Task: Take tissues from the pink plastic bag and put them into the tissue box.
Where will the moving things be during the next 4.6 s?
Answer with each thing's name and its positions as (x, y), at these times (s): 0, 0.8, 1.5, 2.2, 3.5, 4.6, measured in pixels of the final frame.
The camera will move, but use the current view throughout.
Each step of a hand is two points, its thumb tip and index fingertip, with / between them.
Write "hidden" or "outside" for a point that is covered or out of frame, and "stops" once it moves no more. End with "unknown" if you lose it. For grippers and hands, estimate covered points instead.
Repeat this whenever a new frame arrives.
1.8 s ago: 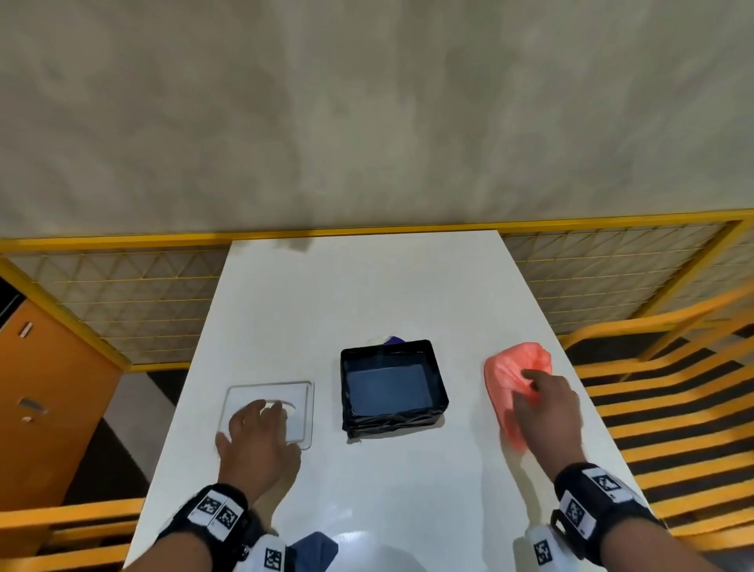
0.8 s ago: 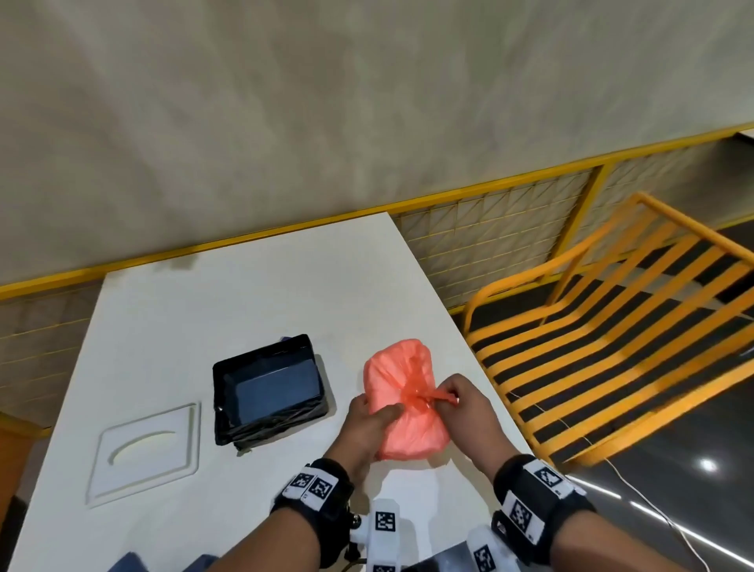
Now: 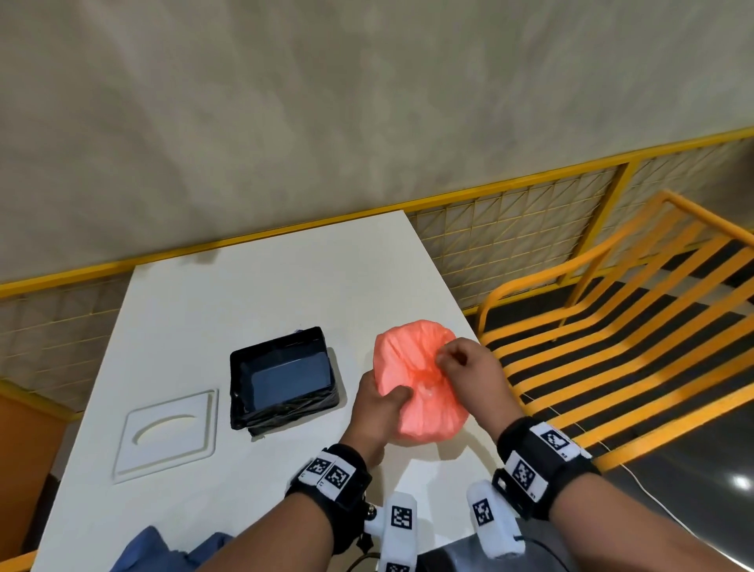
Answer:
pink plastic bag: (421, 381) (451, 407) (446, 408) (445, 416) (447, 445) (365, 381)
stack of white tissues: hidden hidden hidden (455, 407) (435, 411) (303, 354)
left hand: (409, 391)/(401, 373) (443, 423)/(454, 371) (435, 405)/(423, 409) (430, 418)/(427, 417) (415, 430)/(414, 365) (270, 360)/(270, 344)
right hand: (442, 356)/(437, 358) (476, 375)/(470, 380) (445, 410)/(438, 408) (487, 439)/(478, 441) (446, 421)/(446, 399) (315, 359)/(315, 341)

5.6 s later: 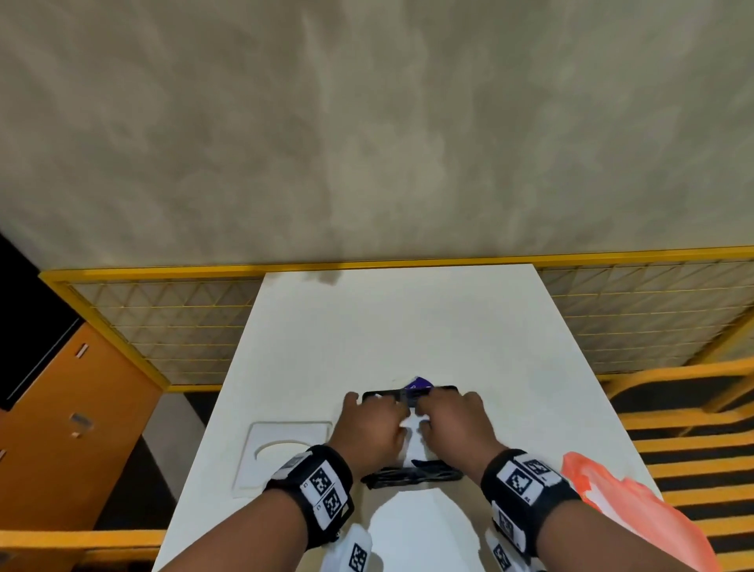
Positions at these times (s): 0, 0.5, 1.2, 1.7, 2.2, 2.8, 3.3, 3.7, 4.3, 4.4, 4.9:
pink plastic bag: (639, 519) (639, 519) outside outside outside (677, 546) stops
stack of white tissues: (413, 439) (424, 436) (389, 427) (389, 427) (389, 427) (389, 427) (389, 427) hidden hidden hidden hidden
stack of white tissues: hidden hidden (610, 532) (589, 523) (622, 532) (487, 431) (434, 386) (417, 388) (420, 419) (416, 422) (409, 434)
left hand: (398, 425)/(395, 415) (414, 437)/(401, 450) (586, 528)/(573, 517) (551, 520)/(555, 477) (586, 564)/(570, 487) (483, 447)/(480, 416) (392, 388)/(401, 373) (343, 380)/(404, 363) (385, 422)/(378, 397) (382, 428)/(377, 402) (384, 415)/(393, 395)
right hand: (431, 420)/(424, 418) (475, 425)/(472, 434) (624, 547)/(619, 507) (638, 551)/(633, 542) (668, 542)/(662, 528) (557, 432)/(547, 413) (473, 418)/(464, 381) (450, 427)/(457, 392) (455, 414)/(456, 379) (453, 415)/(453, 377) (439, 415)/(425, 408)

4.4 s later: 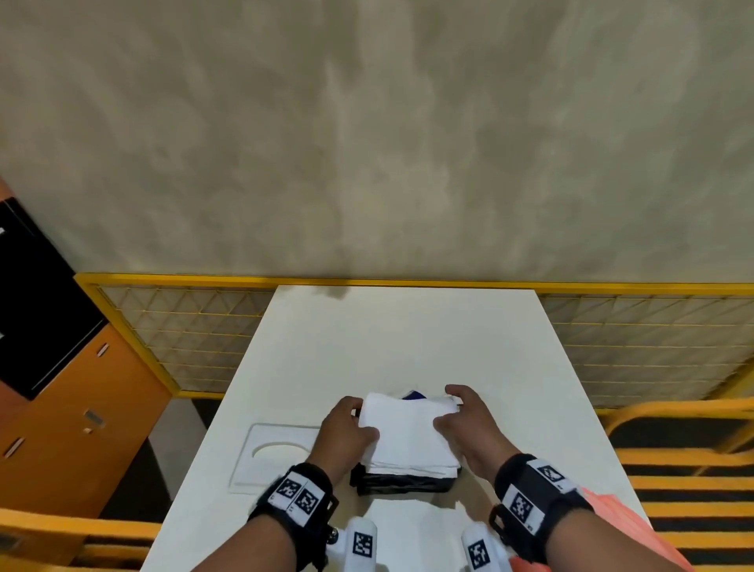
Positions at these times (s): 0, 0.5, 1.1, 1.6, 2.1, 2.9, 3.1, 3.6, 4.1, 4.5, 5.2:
pink plastic bag: (613, 525) (613, 525) (613, 525) outside outside outside outside (503, 524) stops
stack of white tissues: (409, 434) (403, 447) (417, 448) (377, 434) stops
stack of white tissues: hidden hidden hidden (575, 557) (564, 566) (575, 545) (570, 526) (465, 437) (403, 385) (388, 338) (405, 400)
left hand: (373, 432)/(369, 408) (376, 421)/(387, 404) (403, 444)/(401, 444) (563, 542)/(571, 529) outside/(541, 521) (532, 559)/(543, 501) (563, 568)/(551, 486) (453, 429)/(464, 417) (374, 381)/(376, 371) (355, 342)/(360, 333) (380, 393)/(380, 393)
right hand: (441, 424)/(443, 389) (428, 425)/(416, 418) (545, 472)/(531, 472) outside/(583, 522) outside/(578, 546) (604, 564)/(592, 544) (598, 536)/(592, 523) (485, 437)/(478, 404) (422, 389)/(421, 379) (477, 356)/(453, 383) (425, 398)/(413, 375)

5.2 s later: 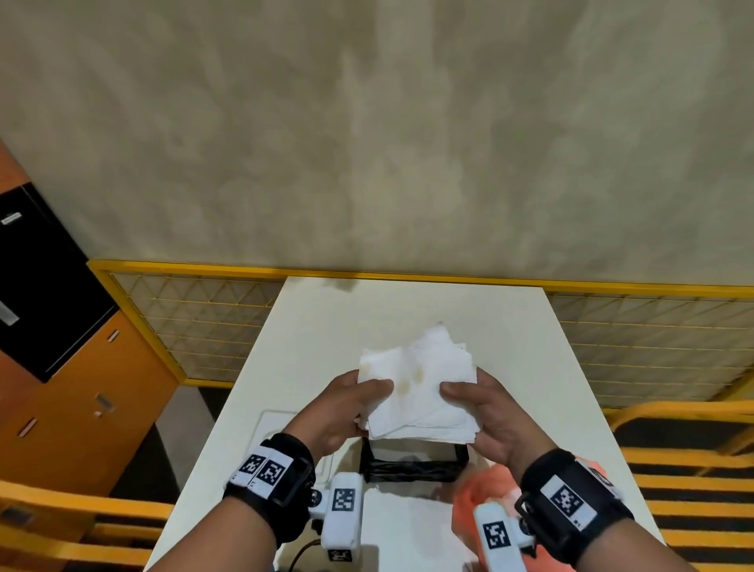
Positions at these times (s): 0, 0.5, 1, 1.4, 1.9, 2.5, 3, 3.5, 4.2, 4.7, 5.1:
pink plastic bag: (501, 507) (501, 507) (501, 507) (501, 507) (501, 507) (501, 507) (501, 507) (501, 507) (501, 507) (542, 553) outside
stack of white tissues: (417, 389) (440, 370) (480, 369) (491, 387) (462, 415) (437, 402) (428, 404) (417, 427) (415, 426) (419, 432) (419, 432)
single white tissue: hidden (426, 447) (414, 434) (408, 392) (459, 379) hidden hidden hidden hidden hidden hidden
stack of white tissues: hidden hidden hidden hidden hidden hidden hidden hidden hidden (544, 529) (551, 548)
left hand: (393, 382)/(392, 382) (376, 375)/(407, 413) (427, 485)/(433, 452) (411, 368)/(410, 375) (427, 377)/(402, 390) (422, 390)/(397, 355) (413, 420)/(401, 388) (384, 416)/(379, 396) (405, 445)/(392, 456) (528, 520)/(536, 517) (544, 562)/(535, 502)
right hand: (439, 386)/(426, 365) (457, 374)/(442, 350) (493, 372)/(484, 347) (506, 386)/(494, 371) (486, 389)/(458, 384) (464, 396)/(459, 381) (457, 416)/(455, 387) (454, 421)/(446, 393) (437, 443)/(430, 449) (563, 542)/(539, 506) outside/(551, 508)

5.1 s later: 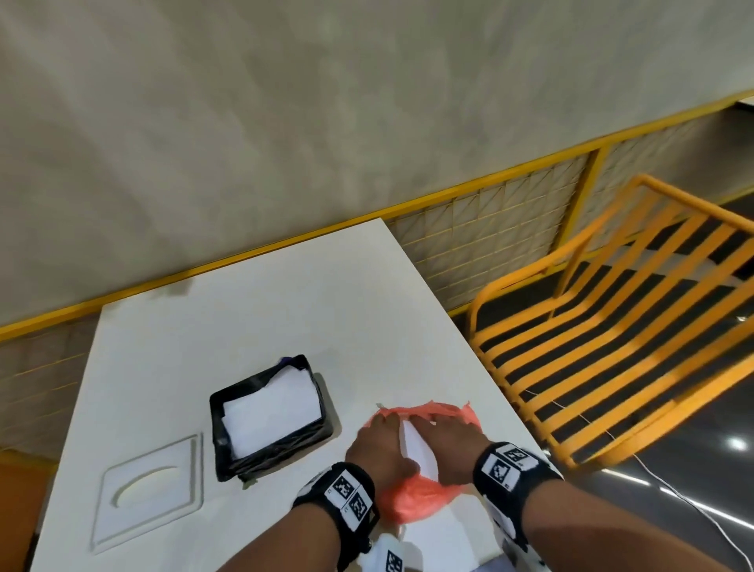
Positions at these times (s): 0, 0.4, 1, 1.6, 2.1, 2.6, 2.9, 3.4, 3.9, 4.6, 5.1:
pink plastic bag: (422, 472) (433, 480) (422, 484) (373, 452) (373, 452) (373, 452) (373, 452) (373, 452) (408, 481) (412, 473) (406, 469)
stack of white tissues: (417, 448) (419, 455) (416, 437) (324, 385) (243, 391) (273, 404) (276, 413) (287, 406) (262, 414) stops
stack of white tissues: hidden hidden hidden hidden hidden hidden hidden hidden (400, 469) (399, 446) (397, 430)
left hand: (412, 464)/(400, 416) (406, 470)/(402, 436) (396, 449)/(397, 443) (273, 348)/(284, 327) (183, 371)/(210, 368) (222, 408)/(228, 379) (239, 409)/(250, 389) (256, 420)/(261, 417) (381, 473)/(391, 467) (401, 469)/(395, 450) (396, 447)/(395, 457)
right hand: (432, 464)/(412, 415) (439, 451)/(415, 427) (431, 459)/(413, 406) (345, 372)/(338, 349) (245, 388)/(242, 366) (296, 388)/(284, 373) (280, 384)/(268, 361) (320, 388)/(306, 391) (409, 470)/(390, 444) (413, 434)/(408, 439) (407, 437)/(397, 424)

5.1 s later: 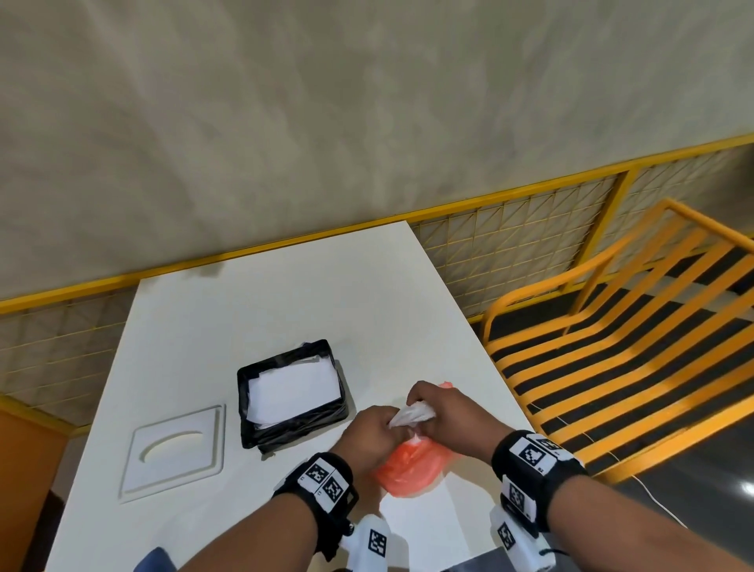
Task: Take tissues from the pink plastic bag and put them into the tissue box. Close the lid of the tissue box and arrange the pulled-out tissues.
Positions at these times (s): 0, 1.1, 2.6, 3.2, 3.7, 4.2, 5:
white slotted tissue box lid: (172, 452) (172, 452) (172, 452) (172, 452) (172, 452) (185, 451) (295, 384)
stack of white tissues: (412, 416) (314, 336) (293, 393) (290, 390) (290, 390) (290, 390) hidden
left hand: (410, 433)/(409, 441) (297, 338)/(314, 331) (264, 421)/(268, 388) (263, 408)/(249, 390) (234, 410)/(231, 394) (165, 478)/(175, 463) (303, 428)/(300, 398)
right hand: (422, 424)/(413, 411) (338, 382)/(343, 341) (325, 394)/(311, 383) (380, 498)/(376, 478) unknown

